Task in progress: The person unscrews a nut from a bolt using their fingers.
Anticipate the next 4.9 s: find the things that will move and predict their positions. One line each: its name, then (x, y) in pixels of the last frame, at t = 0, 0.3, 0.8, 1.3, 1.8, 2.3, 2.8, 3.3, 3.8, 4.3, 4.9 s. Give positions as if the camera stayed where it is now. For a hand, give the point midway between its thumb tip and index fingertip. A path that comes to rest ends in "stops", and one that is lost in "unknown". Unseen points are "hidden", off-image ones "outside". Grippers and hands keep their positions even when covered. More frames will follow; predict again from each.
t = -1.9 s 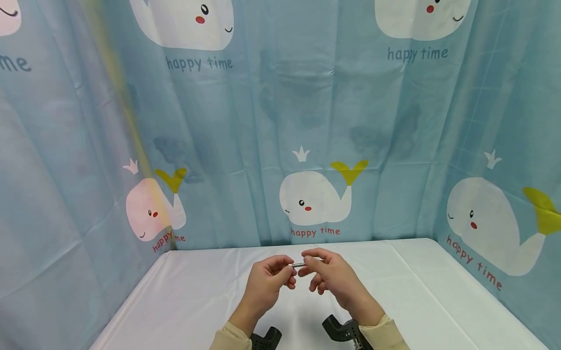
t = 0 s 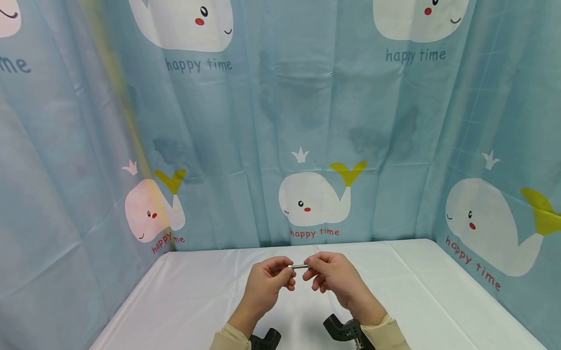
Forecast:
silver metal bolt: (296, 266) (296, 265) (296, 266) (296, 265) (295, 265) (295, 265) (295, 265) (284, 268) (279, 284) (283, 300) (287, 303)
small silver nut: (309, 265) (308, 265) (309, 266) (309, 265) (307, 264) (308, 264) (309, 264) (316, 256) (319, 270) (320, 288) (320, 295)
right hand: (300, 266) (300, 265) (297, 267) (298, 264) (297, 262) (299, 264) (302, 265) (310, 256) (314, 270) (315, 291) (316, 296)

